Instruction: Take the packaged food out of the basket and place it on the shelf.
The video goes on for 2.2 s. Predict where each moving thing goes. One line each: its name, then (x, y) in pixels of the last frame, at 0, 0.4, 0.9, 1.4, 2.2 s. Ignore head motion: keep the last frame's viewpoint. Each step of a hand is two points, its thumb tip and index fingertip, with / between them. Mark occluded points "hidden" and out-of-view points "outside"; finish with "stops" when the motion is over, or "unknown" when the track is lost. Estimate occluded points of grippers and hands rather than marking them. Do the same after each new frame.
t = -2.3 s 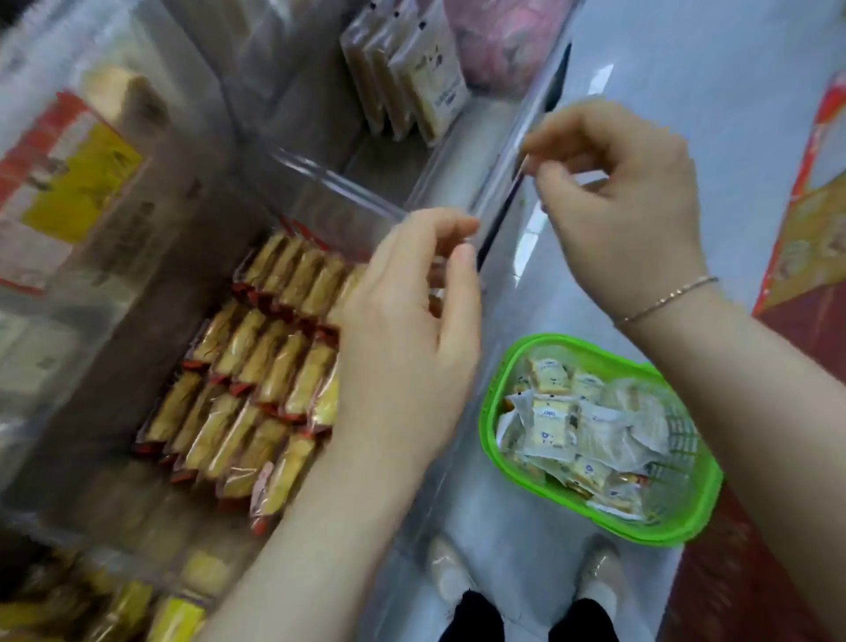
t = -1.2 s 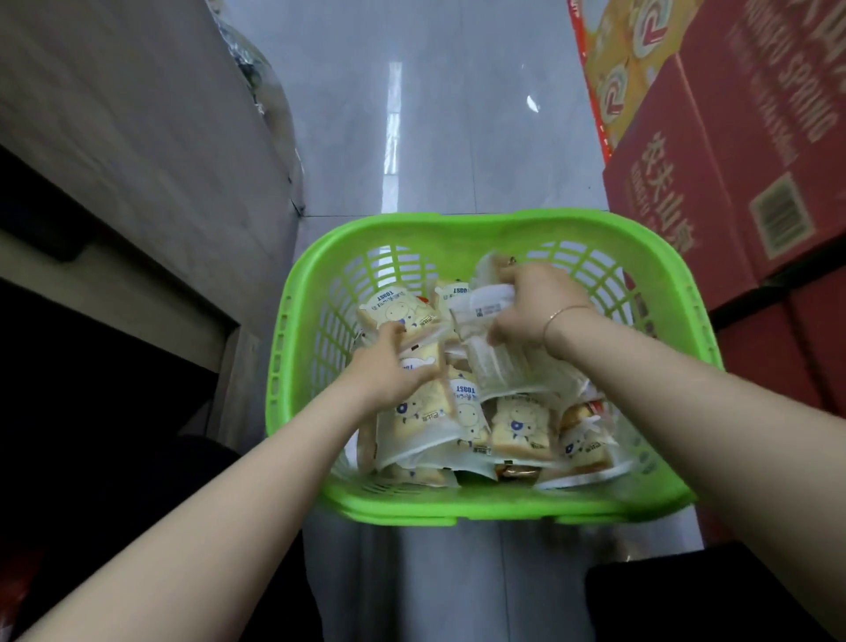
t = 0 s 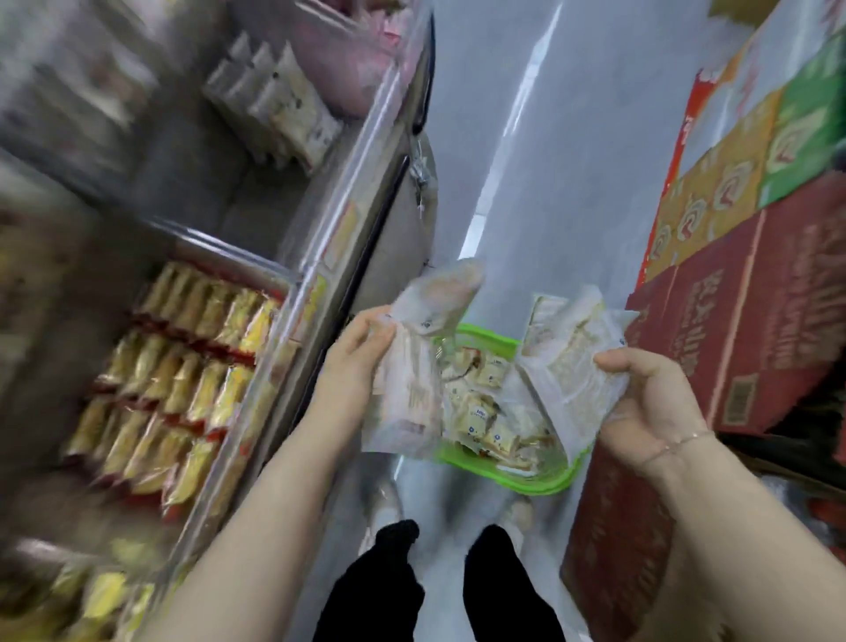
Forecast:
pair of wrapped toast packets: (571, 364) (270, 63) (318, 92) (312, 74) (293, 110)
white wrapped toast packet: (436, 298) (113, 86) (155, 82) (242, 163) (229, 131)
white wrapped toast packet: (404, 394) (38, 248) (119, 197) (291, 194) hidden
left hand: (392, 327)/(406, 320) (66, 152)/(115, 145) (150, 137)/(168, 108) (258, 170)/(243, 166) (301, 104)/(297, 109)
right hand: (594, 365)/(558, 335) (322, 40)/(293, 10) (335, 74)/(268, 63) (323, 72)/(337, 65) (287, 163)/(302, 64)

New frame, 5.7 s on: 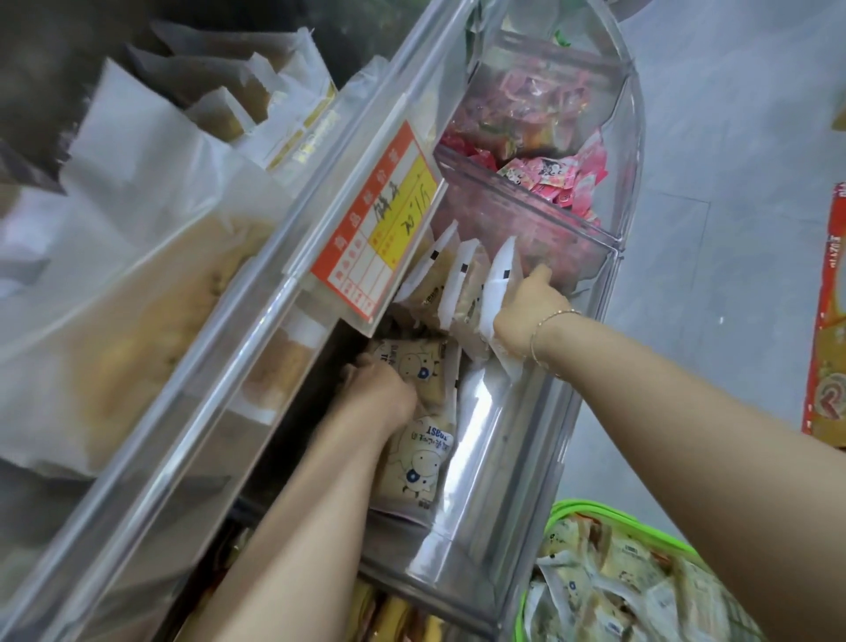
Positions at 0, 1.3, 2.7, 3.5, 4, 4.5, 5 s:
white wrapped toast packet: (415, 371) (436, 393) (514, 344) (536, 339) (543, 333) (538, 317) (536, 319)
left hand: (405, 378)/(355, 358) (430, 466)/(413, 392) (488, 375)/(497, 369) (492, 367)/(459, 356) (486, 362)/(475, 326) (533, 354)/(534, 336) (487, 336)/(466, 322)
right hand: (507, 318)/(538, 283) (479, 436)/(451, 378) (526, 359)/(532, 318) (559, 319)/(527, 300) (563, 303)/(519, 295) (569, 267)/(559, 282) (547, 292)/(524, 281)

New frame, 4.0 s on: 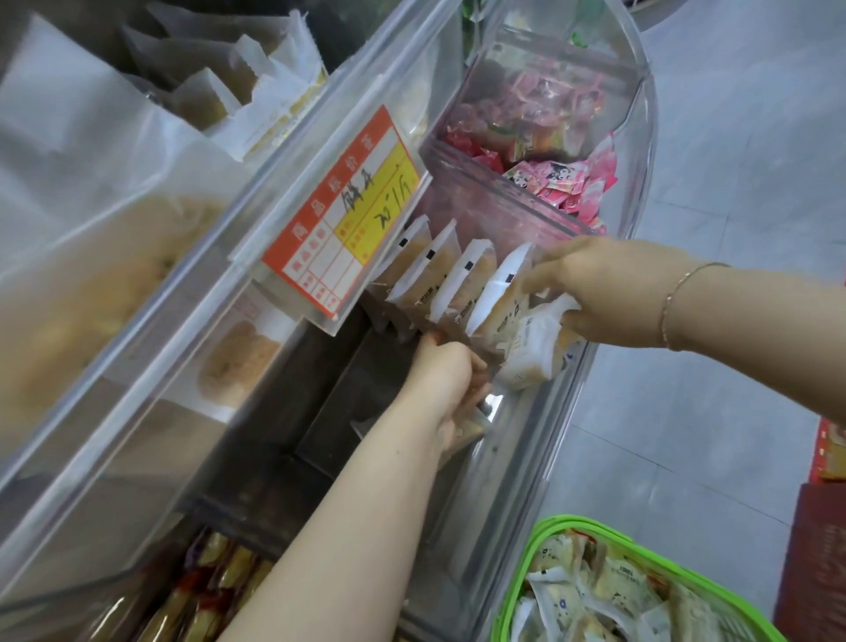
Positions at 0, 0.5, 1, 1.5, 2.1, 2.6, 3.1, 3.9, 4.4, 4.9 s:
white wrapped toast packet: (539, 342) (535, 325) (534, 327) (531, 338) (558, 318) stops
white wrapped toast packet: (463, 430) (463, 430) (463, 430) (463, 430) (429, 444) (394, 385) (351, 341) (348, 354) stops
left hand: (478, 369)/(470, 331) (528, 363)/(529, 344) (481, 341)/(461, 326) (472, 382)/(429, 340) (450, 443)/(398, 398) (363, 382)/(334, 359) (344, 348)/(323, 350) (560, 467)/(576, 460) (620, 626)/(610, 603) (611, 600)/(607, 592)
right hand: (561, 311)/(516, 301) (569, 274)/(557, 289) (545, 299)/(521, 286) (559, 304)/(540, 304) (413, 381)/(454, 332) (418, 404)/(400, 399) (371, 378)/(379, 379) (677, 437)/(610, 429) outside outside/(717, 634)

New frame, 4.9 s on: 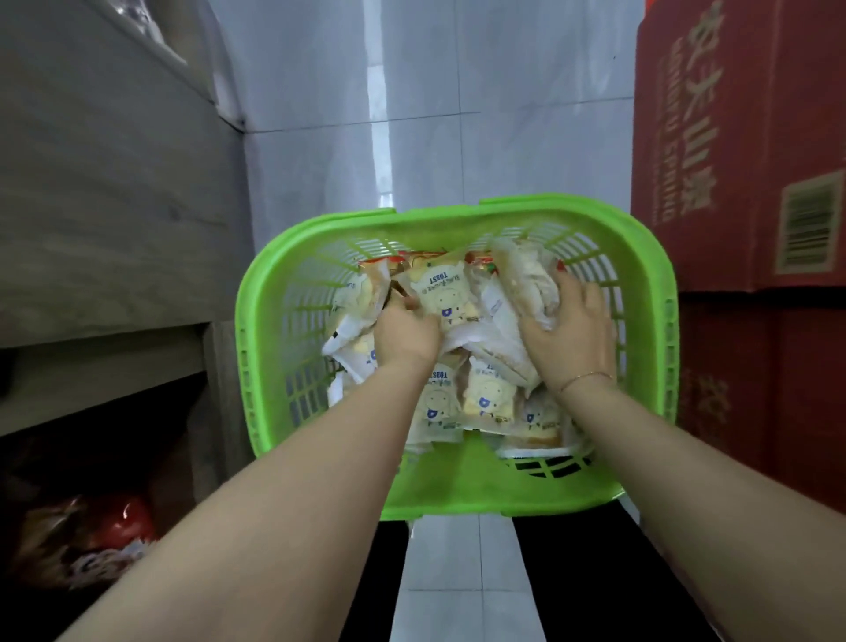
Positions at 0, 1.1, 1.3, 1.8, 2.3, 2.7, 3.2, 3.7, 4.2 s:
white wrapped toast packet: (443, 294) (295, 380) hidden hidden hidden hidden hidden hidden hidden
pair of wrapped toast packets: (518, 302) (499, 303) hidden hidden hidden hidden hidden hidden hidden
left hand: (425, 315)/(422, 308) (317, 365)/(246, 305) unknown
right hand: (528, 318)/(555, 272) (476, 299)/(467, 270) unknown

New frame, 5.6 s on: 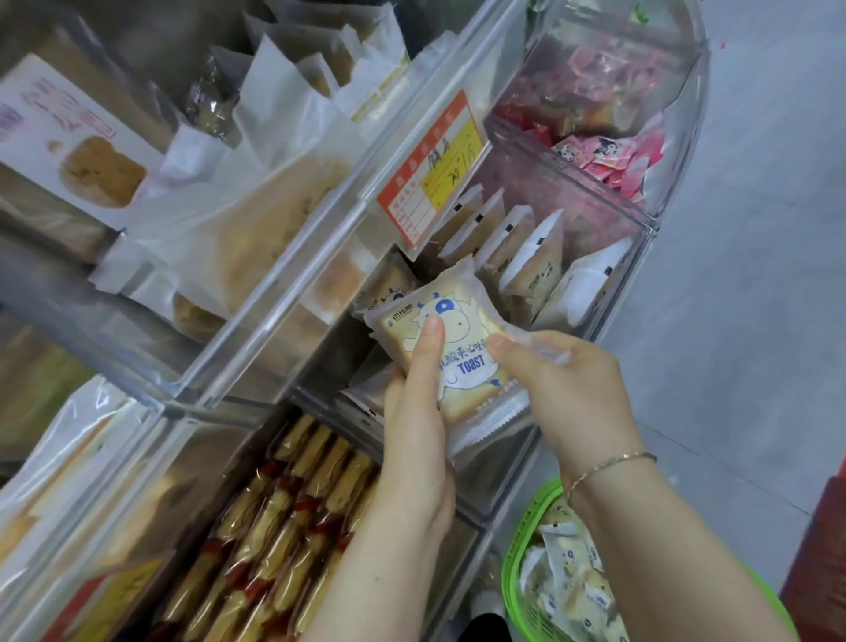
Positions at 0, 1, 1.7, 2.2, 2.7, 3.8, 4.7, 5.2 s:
white wrapped toast packet: (370, 393) (370, 393) (429, 405) (449, 392) (454, 365) (461, 322) (478, 331) (478, 331)
pair of wrapped toast packets: (452, 355) (425, 310) (424, 318) (415, 303) (415, 303) (417, 300) (425, 307) (425, 307)
left hand: (448, 328)/(462, 333) (393, 333)/(387, 328) (412, 410)/(390, 389) (455, 397)/(432, 356) (445, 331)/(407, 327) (376, 284)/(394, 298) (724, 532)/(746, 528) (625, 588)/(604, 554)
right hand: (488, 332)/(491, 341) (435, 328)/(446, 324) (447, 320)/(470, 336) (476, 315)/(462, 322) (494, 348)/(501, 348) (478, 298)/(490, 321) (773, 450)/(756, 437) (691, 614)/(688, 592)

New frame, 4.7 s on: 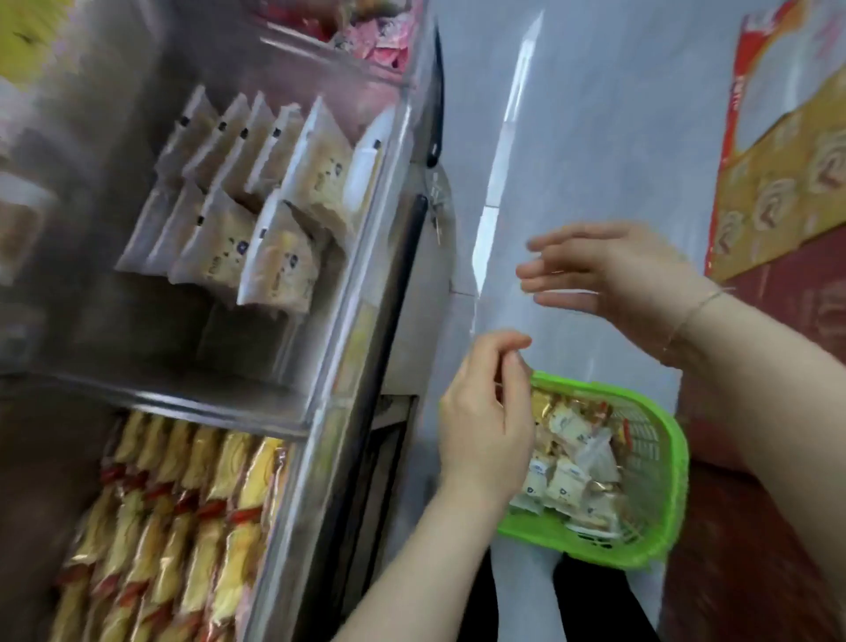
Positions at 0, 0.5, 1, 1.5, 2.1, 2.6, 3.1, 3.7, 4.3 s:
white wrapped toast packet: hidden (529, 476) (522, 481) (512, 479) (522, 483) (564, 417) outside (35, 601) (51, 317)
bunch of wrapped toast packets: (578, 434) (578, 434) (571, 440) (586, 469) (584, 465) (840, 379) hidden hidden hidden
left hand: (509, 347)/(527, 336) (547, 446)/(527, 426) (535, 466)/(529, 451) (520, 464)/(508, 445) (523, 465)/(514, 421) (541, 388)/(545, 330) (19, 417)/outside outside/(107, 419) (164, 317)/(147, 308)
right hand: (540, 258)/(525, 252) (601, 443)/(597, 427) (574, 439)/(584, 425) (581, 493)/(593, 466) (558, 475)/(583, 452) (766, 375)/(687, 341) unknown

